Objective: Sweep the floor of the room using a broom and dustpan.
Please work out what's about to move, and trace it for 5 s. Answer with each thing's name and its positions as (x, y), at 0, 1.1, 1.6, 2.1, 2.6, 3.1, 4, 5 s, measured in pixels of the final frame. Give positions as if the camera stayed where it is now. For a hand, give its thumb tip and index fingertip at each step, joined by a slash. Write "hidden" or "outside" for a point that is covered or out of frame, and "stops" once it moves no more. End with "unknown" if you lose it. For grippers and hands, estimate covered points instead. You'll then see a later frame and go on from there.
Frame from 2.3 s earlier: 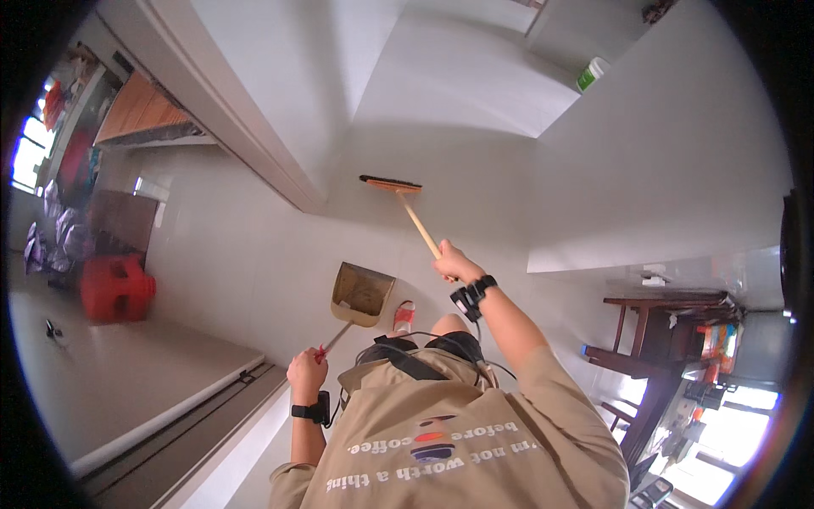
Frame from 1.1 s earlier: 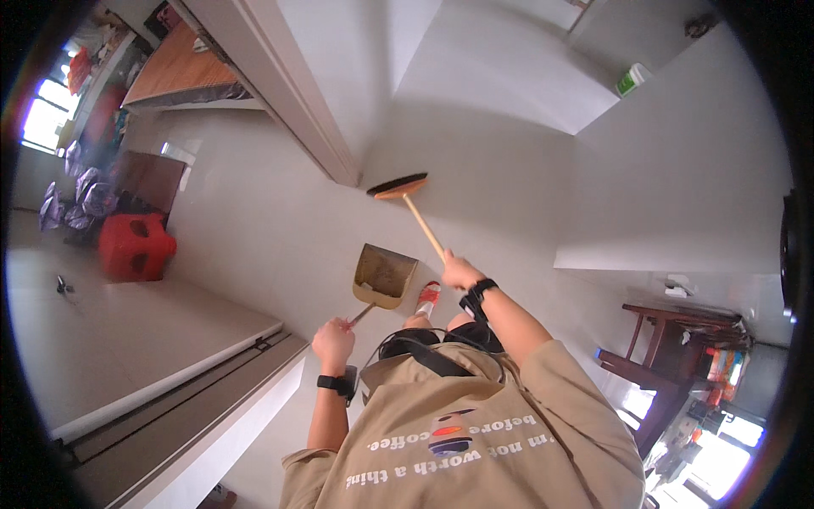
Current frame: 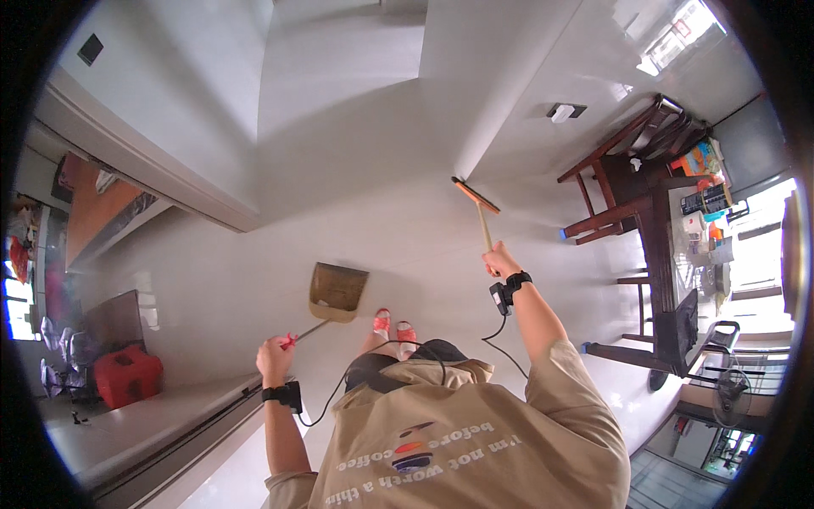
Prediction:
orange broom with wooden handle: (482, 216) (570, 224) (584, 197) (577, 237) (610, 240) (570, 248) (634, 303) (626, 333)
tan long-handled dustpan: (337, 295) (456, 245) (514, 229) (525, 229) (526, 238) (513, 246) (550, 291) (576, 306)
left hand: (297, 345)/(292, 343) (401, 288)/(397, 290) (478, 252)/(470, 259) (481, 222)/(475, 220) (477, 226)/(475, 224) (472, 234)/(468, 234) (507, 284)/(505, 280) (544, 294)/(542, 292)
right hand: (483, 258)/(488, 256) (568, 256)/(571, 258) (575, 226)/(575, 223) (595, 291)/(591, 288) (589, 270)/(589, 271) (558, 274)/(556, 275) (620, 319)/(619, 321) (630, 378)/(625, 376)

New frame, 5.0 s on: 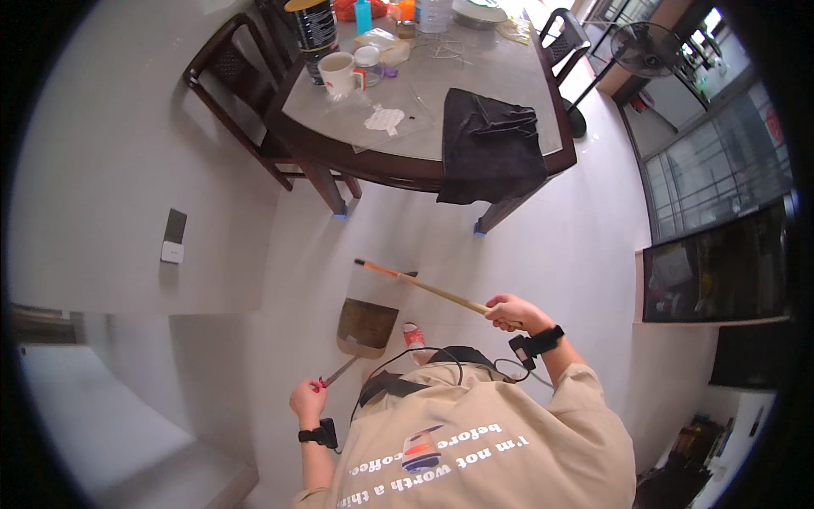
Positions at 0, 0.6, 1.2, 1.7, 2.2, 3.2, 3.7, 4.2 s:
orange broom with wooden handle: (430, 289) (473, 218) (421, 310) (435, 315) (412, 358) (326, 311) (326, 414) (261, 340)
tan long-handled dustpan: (365, 332) (358, 329) (346, 347) (334, 386) (319, 429) (302, 450) (306, 451) (310, 460)
left hand: (320, 386)/(317, 386) (323, 388)/(322, 387) (328, 389)/(328, 387) (320, 435)/(320, 431) (319, 455)/(321, 452) (328, 480)/(326, 476) (321, 474)/(320, 472) (338, 487)/(333, 484)
right hand: (490, 317)/(490, 308) (468, 245)/(473, 247) (478, 339)/(481, 335) (479, 338)/(485, 337) (440, 397)/(446, 388) (368, 329)/(376, 331) (365, 390)/(360, 383) (300, 339)/(297, 332)

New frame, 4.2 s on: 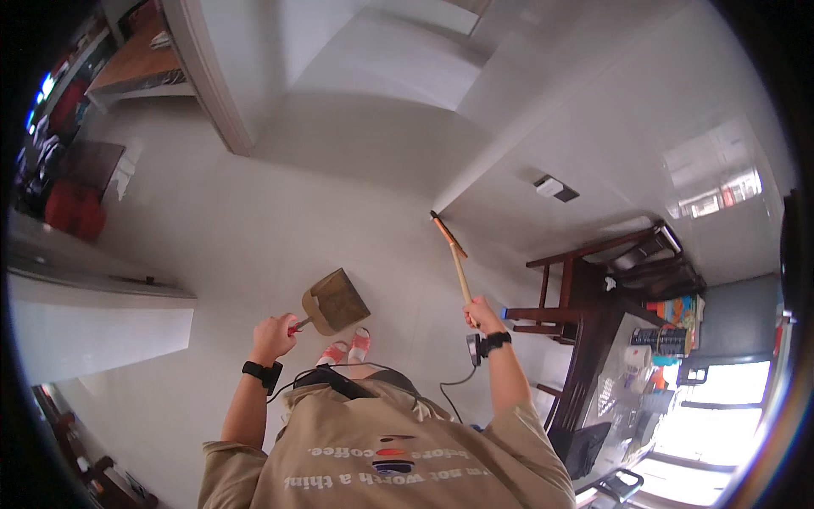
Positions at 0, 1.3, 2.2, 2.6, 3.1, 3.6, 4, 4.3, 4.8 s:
orange broom with wooden handle: (458, 265) (408, 243) (300, 248) (302, 199) (228, 268) (230, 201) (231, 223) (211, 236) (197, 177)
tan long-handled dustpan: (333, 304) (290, 299) (227, 278) (198, 279) (190, 281) (179, 293) (187, 277) stops
left hand: (293, 332)/(294, 325) (257, 318)/(259, 311) (203, 311)/(206, 308) (187, 314)/(188, 311) (180, 308)/(180, 308) (179, 333)/(177, 330) (182, 334)/(181, 336) (180, 338)/(179, 339) (186, 331)/(187, 333)
right hand: (460, 311)/(463, 305) (424, 280)/(428, 283) (350, 266)/(356, 274) (308, 228)/(313, 228) (266, 290)/(274, 288) (249, 221)/(256, 212) (264, 269)/(268, 249) (246, 231)/(255, 227) (223, 191)/(225, 183)

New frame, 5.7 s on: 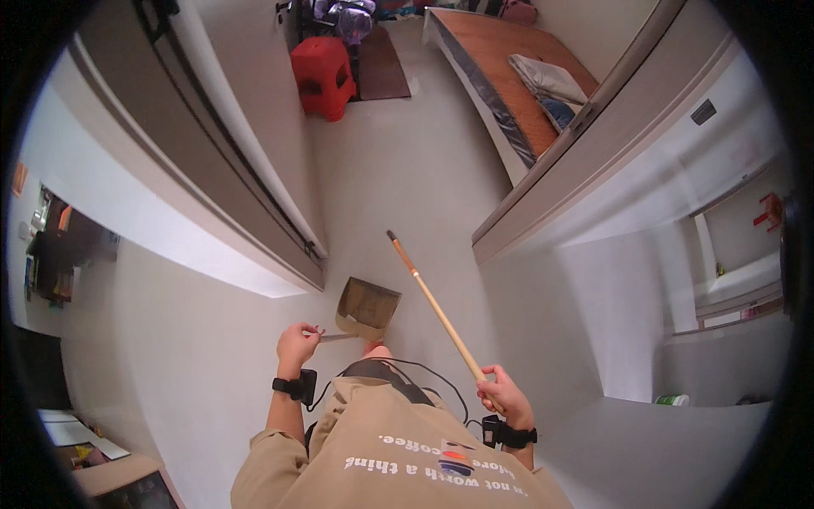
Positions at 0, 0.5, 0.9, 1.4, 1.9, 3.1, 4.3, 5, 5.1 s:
orange broom with wooden handle: (432, 303) (471, 200) (475, 141) (459, 73) (437, 39) outside outside outside outside
tan long-handled dustpan: (365, 312) (385, 183) (408, 129) (410, 81) (402, 41) outside outside outside outside
left hand: (321, 333)/(315, 336) (338, 211)/(337, 212) (349, 151)/(348, 154) (362, 92)/(361, 96) (368, 49)/(367, 53) (382, 0)/(380, 2) outside outside outside
right hand: (477, 383)/(481, 373) (495, 257)/(500, 257) (482, 174)/(488, 179) (469, 88)/(474, 94) (447, 46)/(451, 50) outside/(434, 2) outside outside outside

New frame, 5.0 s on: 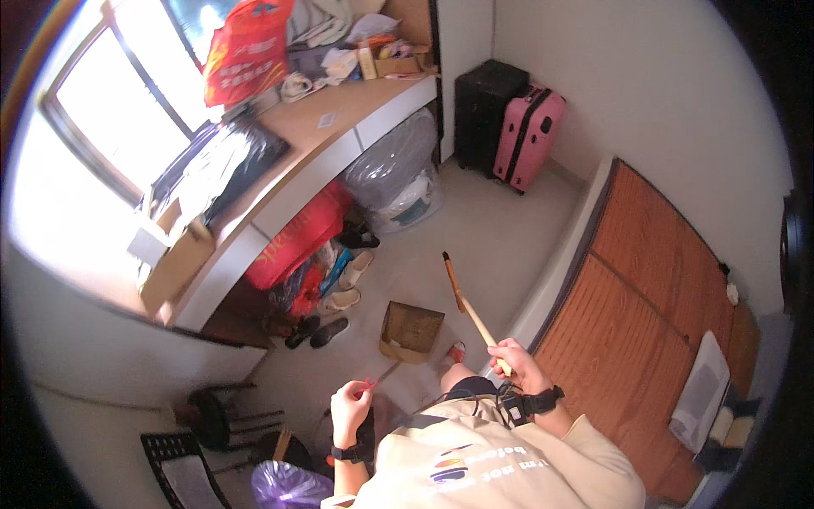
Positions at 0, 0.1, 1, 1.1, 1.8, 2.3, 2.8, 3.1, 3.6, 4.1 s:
orange broom with wooden handle: (471, 313) (483, 299) (555, 202) (557, 194) (565, 146) (561, 150) (567, 164) (572, 157) (572, 155) (570, 164)
tan long-handled dustpan: (410, 335) (421, 321) (507, 202) (511, 195) (530, 164) (532, 158) (536, 148) (555, 90) (555, 90) (524, 159)
left hand: (368, 390)/(366, 387) (370, 368)/(368, 366) (473, 203)/(467, 207) (478, 195)/(472, 199) (503, 174)/(496, 178) (508, 178)/(505, 181) (513, 165)/(508, 166) (571, 103)/(571, 102) (583, 96)/(582, 96) (509, 174)/(494, 178)
right hand: (490, 346)/(498, 347) (492, 335)/(499, 336) (558, 232)/(562, 239) (557, 223)/(562, 230) (570, 165)/(571, 166) (558, 172)/(558, 173) (589, 184)/(587, 185) (601, 171)/(601, 173) (584, 181)/(583, 181) (602, 182)/(604, 183)

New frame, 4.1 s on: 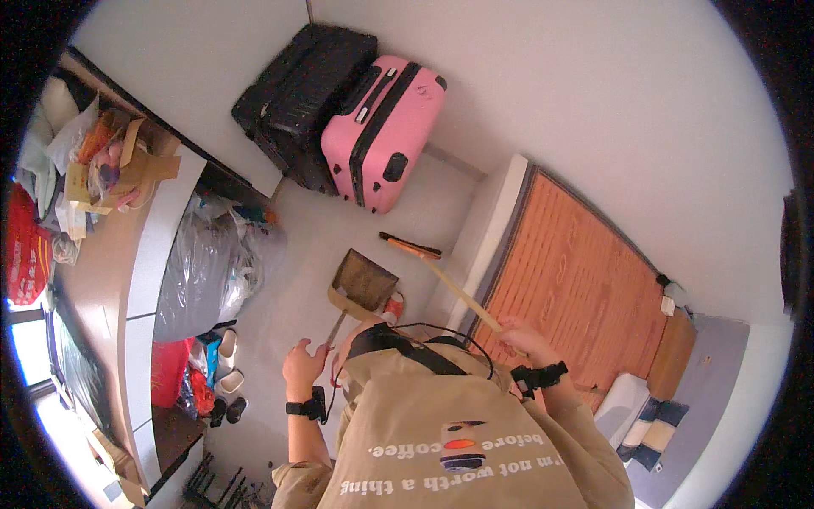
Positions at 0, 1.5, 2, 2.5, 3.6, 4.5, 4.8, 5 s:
orange broom with wooden handle: (449, 280) (339, 344) (315, 316) (296, 346) (330, 366) (465, 254) (446, 299) (429, 335)
tan long-handled dustpan: (360, 288) (282, 350) (249, 375) (241, 375) (257, 367) (290, 353) (291, 360) (289, 366)
left hand: (326, 349)/(309, 345) (257, 387)/(255, 385) (242, 409)/(242, 408) (236, 399)/(236, 399) (239, 397)/(233, 386) (249, 394)/(244, 390) (251, 389)/(242, 387) (250, 385)/(241, 382)
right hand: (501, 332)/(503, 332) (370, 385)/(376, 376) (338, 372)/(344, 363) (338, 374)/(344, 368) (383, 419)/(387, 405) (469, 309)/(473, 304) (447, 370)/(451, 365) (450, 402)/(451, 398)

